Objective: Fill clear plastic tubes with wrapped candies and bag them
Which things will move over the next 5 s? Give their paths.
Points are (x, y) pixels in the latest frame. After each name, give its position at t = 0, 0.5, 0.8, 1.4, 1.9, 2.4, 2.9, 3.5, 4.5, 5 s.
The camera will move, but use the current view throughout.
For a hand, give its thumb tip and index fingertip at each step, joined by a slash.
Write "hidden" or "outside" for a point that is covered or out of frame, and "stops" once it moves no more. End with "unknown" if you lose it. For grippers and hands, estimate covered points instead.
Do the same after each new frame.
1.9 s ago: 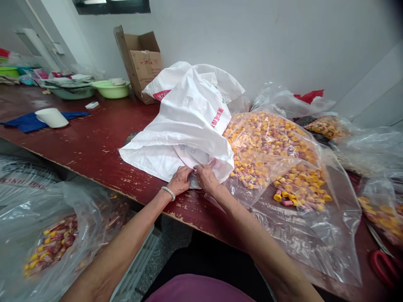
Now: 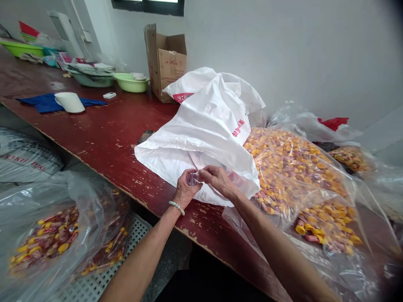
bunch of clear plastic tubes: (192, 178) (189, 176) (188, 176) (211, 199) (220, 223) (248, 250) (250, 254) (240, 240) (246, 244) (222, 234)
red wrapped candy with yellow cap: hidden hidden hidden hidden (306, 232) (304, 260) (273, 269) (256, 249) (265, 257) (312, 252)
left hand: (203, 184)/(197, 172) (199, 181)/(193, 170) (199, 181)/(193, 171) (224, 207)/(215, 193) (237, 236)/(226, 215) (258, 266)/(257, 245) (266, 278)/(259, 249) (250, 260)/(247, 238) (250, 260)/(251, 240) (242, 252)/(229, 227)
right hand: (201, 172)/(199, 174) (194, 154)/(195, 152) (201, 161)/(198, 156) (226, 205)/(224, 192) (301, 230)/(299, 225) (307, 260)/(297, 246) (295, 293)/(276, 267) (276, 252)/(266, 245) (268, 260)/(260, 243) (316, 243)/(309, 236)

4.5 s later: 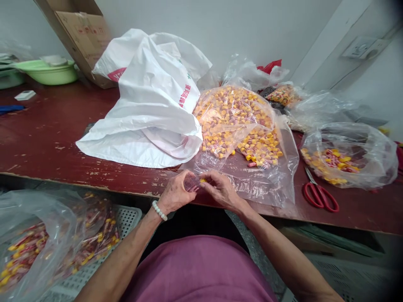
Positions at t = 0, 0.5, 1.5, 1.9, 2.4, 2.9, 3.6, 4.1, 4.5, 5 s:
bunch of clear plastic tubes: (191, 182) (172, 182) (203, 192) (201, 190) (195, 184) (203, 184) (199, 183) (208, 190) (203, 187) (201, 185)
red wrapped candy with yellow cap: (200, 183) (244, 171) stops
left hand: (195, 190)/(195, 178) (188, 187)/(180, 177) (207, 198)/(211, 187) (207, 197)/(207, 186) (204, 193)/(200, 179) (212, 193)/(210, 181) (208, 194)/(204, 182) (211, 199)/(213, 189) (207, 199)/(209, 188) (212, 199)/(210, 187)
right hand: (203, 184)/(200, 177) (245, 164)/(243, 162) (218, 184)/(211, 177) (226, 184)/(213, 182) (228, 156)/(225, 155) (208, 188)/(206, 182) (232, 152)/(230, 151) (213, 183)/(209, 175) (211, 190)/(206, 180) (198, 204)/(201, 183)

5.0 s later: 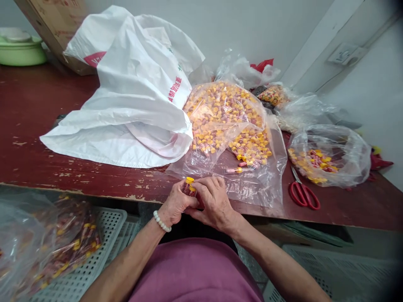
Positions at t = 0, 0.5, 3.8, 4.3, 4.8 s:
bunch of clear plastic tubes: (190, 188) (186, 186) (124, 245) (129, 262) (99, 262)
left hand: (201, 203)/(199, 190) (196, 200)/(193, 188) (114, 278)/(140, 248) (134, 275)/(131, 267) (100, 268)/(116, 254)
right hand: (186, 209)/(189, 186) (214, 149)/(213, 150) unknown

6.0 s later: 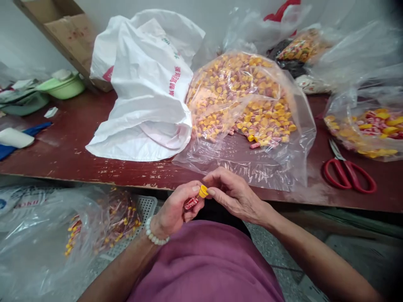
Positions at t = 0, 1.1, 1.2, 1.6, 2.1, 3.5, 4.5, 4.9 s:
red wrapped candy with yellow cap: (196, 198) (219, 184) (221, 180) (228, 158) (224, 163) (220, 164) (227, 159) (236, 166)
clear plastic tube: (191, 202) (214, 185) (215, 181) (223, 161) (218, 166) (215, 166) (220, 158) hidden
left hand: (200, 186)/(205, 197) (225, 187)/(227, 183) (221, 180)/(222, 178) (229, 157)/(231, 161) (220, 152)/(213, 167) (224, 152)/(217, 170) (227, 146)/(229, 155) (235, 154)/(237, 154)
right hand: (213, 189)/(209, 184) (227, 188)/(231, 189) (233, 182)/(237, 185) (229, 163)/(232, 160) (229, 167)/(238, 171) (224, 173)/(229, 168) (238, 147)/(239, 145) (240, 143)/(232, 149)

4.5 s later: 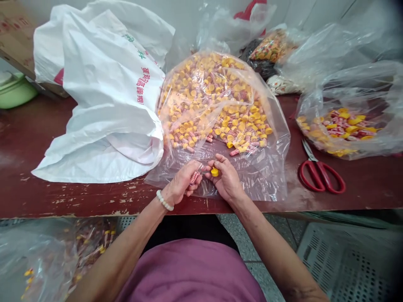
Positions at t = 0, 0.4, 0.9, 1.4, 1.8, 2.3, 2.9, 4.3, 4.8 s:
red wrapped candy with yellow cap: (204, 175) (215, 182) (271, 161) hidden hidden hidden hidden hidden hidden
clear plastic tube: (196, 176) hidden hidden hidden (168, 201) (186, 195) (174, 201) hidden hidden
red wrapped candy with yellow cap: hidden hidden hidden hidden (240, 149) (193, 191) (176, 197) hidden hidden
left hand: (202, 161)/(206, 170) (211, 171)/(214, 169) (177, 182)/(179, 173) (168, 198)/(170, 186) (174, 202)/(177, 190) (193, 202)/(197, 196) (180, 184)/(181, 202) unknown
right hand: (214, 160)/(217, 157) (217, 155)/(208, 163) (273, 138)/(270, 137) unknown

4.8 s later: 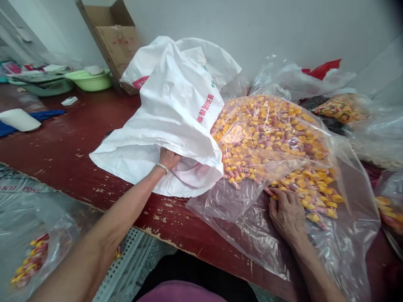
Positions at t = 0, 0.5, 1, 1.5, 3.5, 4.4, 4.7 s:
clear plastic tube: hidden (162, 165) (179, 214) (189, 227) hidden hidden hidden
red wrapped candy with yellow cap: hidden (165, 161) (179, 209) (191, 224) hidden hidden hidden
red wrapped candy with yellow cap: (271, 193) (278, 202) (211, 224) (211, 227) hidden hidden hidden
right hand: (272, 197)/(271, 189) (281, 204)/(278, 198) (221, 225)/(214, 214) (215, 231)/(217, 218) (248, 248)/(249, 230) (172, 177)/(165, 173) (173, 178)/(168, 170)

